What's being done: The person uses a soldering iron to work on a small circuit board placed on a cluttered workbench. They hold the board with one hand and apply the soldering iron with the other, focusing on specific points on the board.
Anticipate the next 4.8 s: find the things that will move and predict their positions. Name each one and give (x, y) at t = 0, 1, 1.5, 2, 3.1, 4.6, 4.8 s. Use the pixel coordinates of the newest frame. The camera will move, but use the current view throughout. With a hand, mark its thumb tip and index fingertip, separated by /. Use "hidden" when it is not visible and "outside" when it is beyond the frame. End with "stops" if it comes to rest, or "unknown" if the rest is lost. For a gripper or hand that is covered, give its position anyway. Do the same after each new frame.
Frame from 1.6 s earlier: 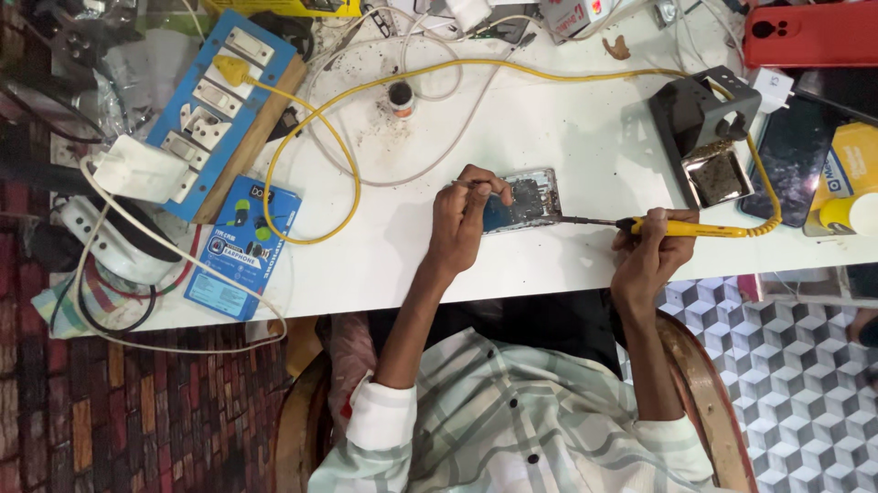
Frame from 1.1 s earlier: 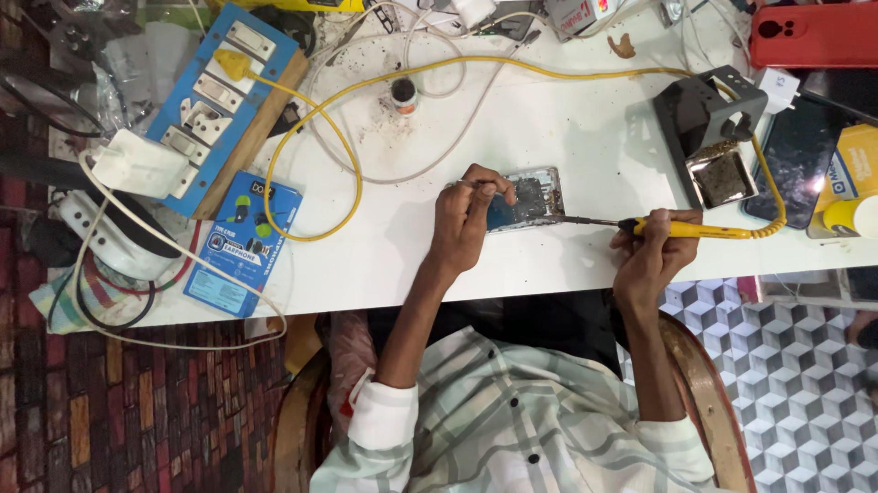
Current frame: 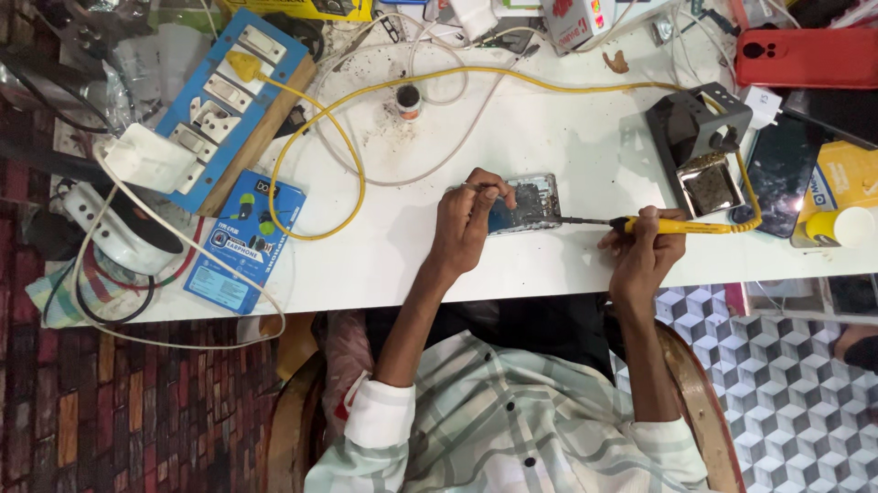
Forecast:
yellow soldering iron: (639, 225) (644, 226) (644, 224) (648, 225) (641, 218) (656, 217) (659, 216)
right hand: (654, 207)/(647, 219) (660, 210)/(653, 218) (659, 209)/(653, 217) (664, 206)/(655, 217) (656, 202)/(651, 210) (677, 200)/(668, 208) (687, 199)/(672, 208)

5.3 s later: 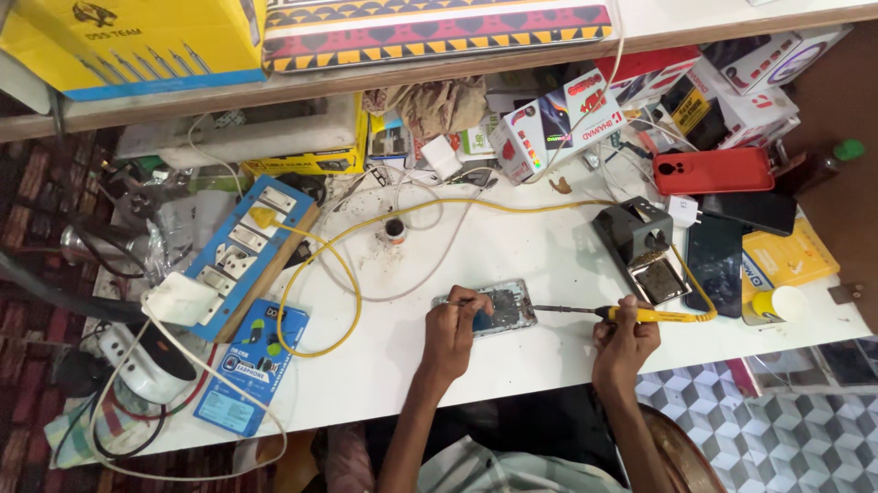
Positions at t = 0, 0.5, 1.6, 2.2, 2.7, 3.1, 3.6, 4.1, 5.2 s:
yellow soldering iron: (616, 314) (614, 312) (606, 317) (607, 312) (599, 305) (602, 308) (607, 305) (629, 296) (589, 298)
left hand: (476, 295)/(482, 305) (473, 293)/(478, 305) (469, 296)/(476, 305) (464, 299)/(471, 307) (464, 299)/(470, 307) (464, 303)/(470, 311) (469, 302)/(475, 310) (470, 302)/(474, 314) (459, 302)/(470, 310)
right hand: (632, 297)/(624, 306) (632, 300)/(620, 306) (620, 299)/(614, 314) (623, 295)/(612, 305) (611, 289)/(601, 300) (615, 294)/(604, 305) (617, 296)/(612, 301) (650, 287)/(640, 301) (591, 283)/(585, 301)

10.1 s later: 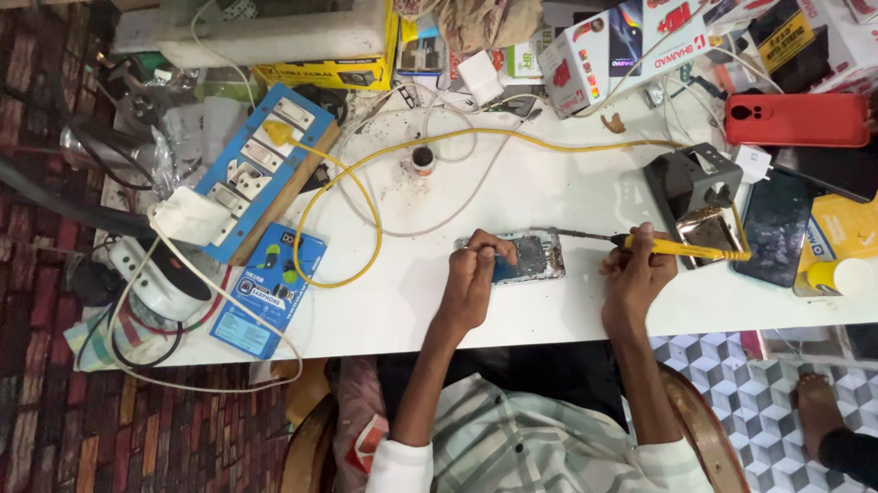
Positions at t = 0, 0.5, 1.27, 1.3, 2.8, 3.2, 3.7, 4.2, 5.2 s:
yellow soldering iron: (637, 242) (644, 267) (648, 263) (645, 265) (635, 253) stops
right hand: (648, 226)/(630, 237) (652, 246)/(646, 260) (658, 243)/(647, 258) (657, 243)/(646, 259) (642, 236)/(628, 249) (641, 237)/(627, 249) (641, 238)/(626, 250) (643, 238)/(627, 252) (647, 239)/(635, 253)

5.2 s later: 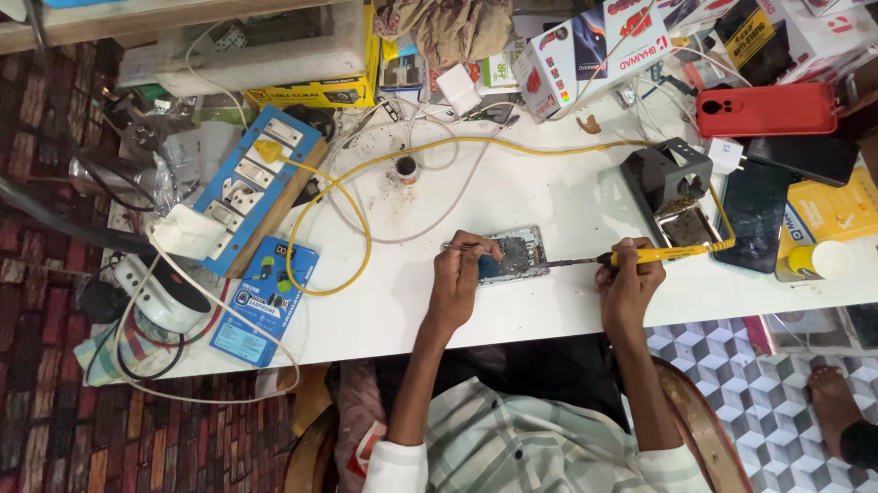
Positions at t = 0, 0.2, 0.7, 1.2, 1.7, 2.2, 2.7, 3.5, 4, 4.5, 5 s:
yellow soldering iron: (623, 257) (623, 257) (628, 254) (652, 254) (651, 258) (654, 246) (641, 256) (645, 249) (647, 245) (637, 251) (637, 252)
thin metal tweezers: (465, 248) (467, 247) (473, 246) (476, 245) (475, 221) (460, 221) (473, 229) (478, 232) stops
left hand: (479, 242)/(490, 251) (479, 243)/(489, 251) (485, 240)/(498, 244) (486, 238)/(502, 246) (474, 210)/(487, 218) (462, 216)/(477, 222) (479, 223)/(489, 225) (486, 228)/(496, 234) (493, 231)/(499, 240) stops
right hand: (629, 239)/(619, 253) (628, 239)/(618, 253) (638, 237)/(625, 246) (669, 240)/(654, 247) (663, 245)/(658, 251) (671, 233)/(658, 248) (656, 237)/(644, 254) (653, 238)/(642, 243) (654, 235)/(644, 239) (641, 238)/(634, 247) (636, 239)/(629, 247)

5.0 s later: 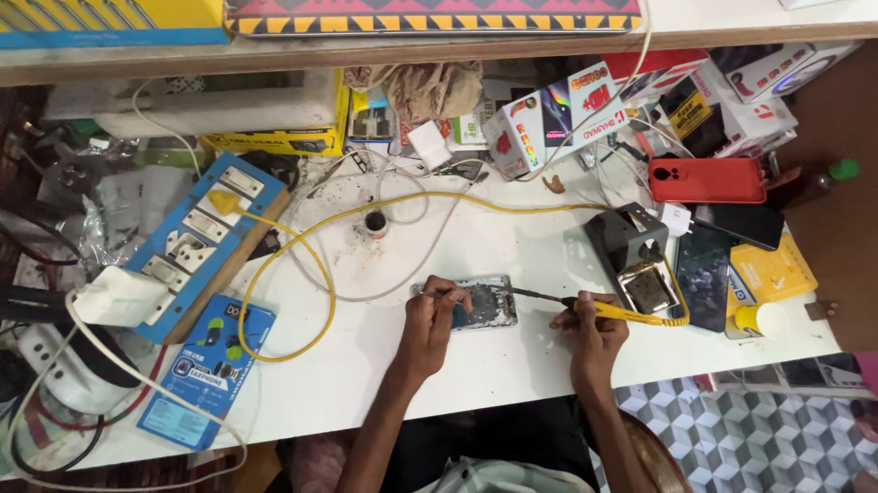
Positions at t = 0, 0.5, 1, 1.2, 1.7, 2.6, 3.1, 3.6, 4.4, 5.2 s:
left hand: (454, 289)/(460, 300) (452, 285)/(456, 294) (447, 285)/(453, 294) (447, 285)/(452, 293) (447, 287)/(454, 297) (444, 284)/(450, 295) (441, 285)/(449, 293) (440, 286)/(448, 294) (437, 284)/(444, 292) (430, 286)/(444, 290)

